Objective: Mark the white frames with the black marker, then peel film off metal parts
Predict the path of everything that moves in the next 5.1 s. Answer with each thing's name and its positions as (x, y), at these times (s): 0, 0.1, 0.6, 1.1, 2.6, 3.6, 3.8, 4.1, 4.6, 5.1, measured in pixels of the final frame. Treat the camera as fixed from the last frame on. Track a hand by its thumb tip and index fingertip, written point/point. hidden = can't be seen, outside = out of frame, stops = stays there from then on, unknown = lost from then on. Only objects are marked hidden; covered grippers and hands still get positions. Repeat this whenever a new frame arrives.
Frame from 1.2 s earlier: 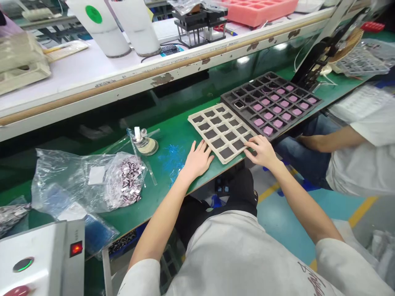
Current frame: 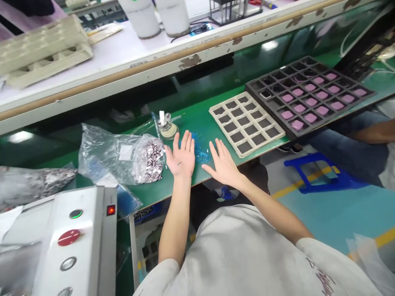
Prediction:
pile of blue film scraps: (200, 150) (200, 150) (200, 150) (200, 150) (200, 150) (190, 151) (189, 149) (189, 146) (188, 153) (187, 148)
left hand: (166, 142)/(182, 133) (161, 144)/(177, 132) (172, 135)/(178, 127) (187, 145)/(179, 128) (175, 157)/(176, 155) (187, 173)/(188, 174) (190, 163)/(193, 166) (186, 157)/(190, 156) (182, 160)/(184, 154) (186, 146)/(182, 136)
right hand: (203, 165)/(209, 142) (200, 163)/(204, 141) (193, 149)/(193, 150) (190, 146)/(188, 146) (216, 162)/(212, 147) (180, 137)/(193, 120) (179, 130)/(184, 119) (191, 130)/(196, 121) (181, 137)/(183, 128) (181, 130)/(176, 127)

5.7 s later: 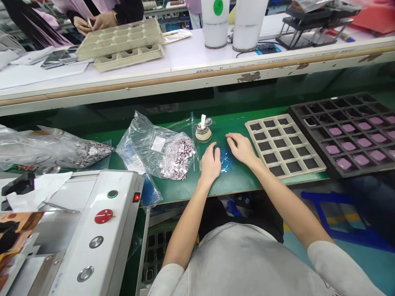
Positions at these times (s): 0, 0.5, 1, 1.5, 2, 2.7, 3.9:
left hand: (218, 148)/(219, 142) (218, 147)/(220, 143) (215, 148)/(219, 141) (215, 148)/(220, 146) (210, 147)/(210, 144) (237, 150)/(240, 149) (220, 155)/(225, 154)
right hand: (227, 139)/(222, 136) (226, 145)/(220, 141) (225, 143)/(219, 139) (224, 143)/(219, 140) (225, 144)/(218, 140) (262, 125)/(240, 120) (202, 136)/(212, 108)

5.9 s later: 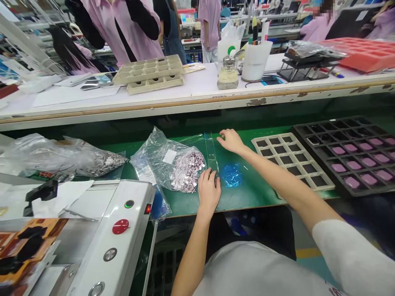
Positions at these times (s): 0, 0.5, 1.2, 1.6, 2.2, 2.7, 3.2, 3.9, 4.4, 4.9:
wide clear tape strip: (210, 154) (211, 155) (220, 177) (234, 197) (224, 212) (229, 204) (226, 173) (278, 141) (309, 160) (308, 209)
long clear tape strip: (193, 138) (193, 138) (193, 138) (193, 138) (193, 138) (201, 143) (203, 140) (214, 139) (224, 143) (220, 144)
left hand: (217, 177)/(217, 171) (215, 176)/(213, 168) (205, 184)/(210, 171) (216, 186)/(222, 186) (208, 204)/(214, 208) (210, 199)/(216, 200) (199, 178)/(207, 176) (219, 141)/(220, 140) (224, 144)/(225, 141) (275, 178)/(272, 175)
right hand: (218, 139)/(219, 137) (215, 142)/(215, 141) (213, 153)/(218, 154) (200, 171)/(204, 172) (196, 145)/(192, 138) (212, 145)/(211, 143) (216, 146)/(215, 143) (282, 152)/(288, 153) (317, 194)/(315, 197) (290, 220)/(285, 222)

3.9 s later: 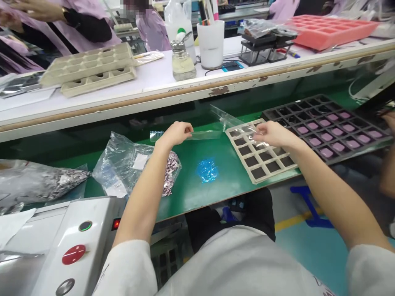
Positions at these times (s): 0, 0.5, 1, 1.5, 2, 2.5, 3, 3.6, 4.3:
wide clear tape strip: (242, 129) (265, 146) (256, 190) (249, 198) (219, 217) (230, 254) (251, 233) (341, 263) hidden
long clear tape strip: (187, 135) (199, 137) (195, 138) (195, 138) (195, 138) (195, 138) (195, 138) hidden hidden
left hand: (190, 136)/(192, 135) (197, 138)/(199, 135) (241, 167)/(242, 164) (264, 198)/(255, 179) (233, 226)/(231, 212) (220, 239)/(224, 235) (248, 218)/(245, 217) (348, 256)/(338, 242) unknown
right hand: (251, 139)/(257, 139) (281, 175)/(281, 178) (258, 206)/(255, 207) (251, 234)/(254, 229) (243, 245)/(247, 251) (251, 269)/(252, 266) (274, 251)/(271, 245) outside unknown

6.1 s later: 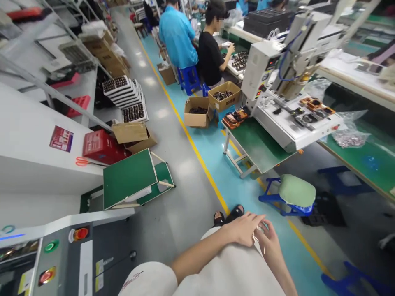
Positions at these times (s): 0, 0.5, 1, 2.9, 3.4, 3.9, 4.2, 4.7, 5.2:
wide clear tape strip: (258, 233) (226, 148) (213, 119) hidden (153, 82) (177, 104) (192, 123) (237, 190) (322, 222)
left hand: (255, 242)/(270, 218) (227, 141)/(229, 145) (219, 115)/(213, 118) (154, 58)/(154, 60) (160, 75)/(160, 79) (184, 102)/(180, 110) (198, 121)/(194, 129) (242, 187)/(239, 192) (336, 224)/(325, 221)
right hand: (257, 227)/(261, 221) (229, 146)/(232, 146) (213, 117)/(217, 119) (149, 57)/(151, 62) (155, 78)/(154, 83) (180, 102)/(179, 103) (196, 122)/(195, 122) (238, 189)/(239, 191) (325, 221)/(317, 223)

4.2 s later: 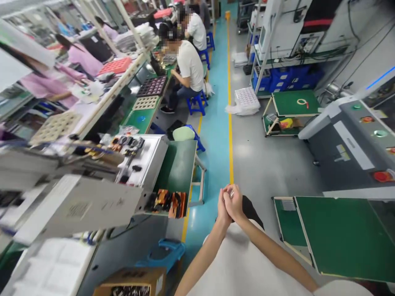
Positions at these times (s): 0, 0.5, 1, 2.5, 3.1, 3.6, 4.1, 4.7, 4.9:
wide clear tape strip: (231, 193) (225, 116) (193, 95) (148, 80) (137, 95) (135, 92) (127, 95) (119, 99) (119, 99)
left hand: (223, 187)/(232, 188) (222, 112)/(224, 117) (190, 89)/(192, 95) (143, 80)/(141, 85) (134, 100)/(133, 102) (135, 95)/(133, 94) unknown
right hand: (225, 192)/(226, 191) (224, 115)/(223, 117) (192, 94)/(194, 98) (149, 80)/(151, 80) (139, 91)/(141, 91) (134, 90)/(135, 91) (145, 91)/(145, 91) (168, 115)/(168, 116) (173, 122)/(172, 121)

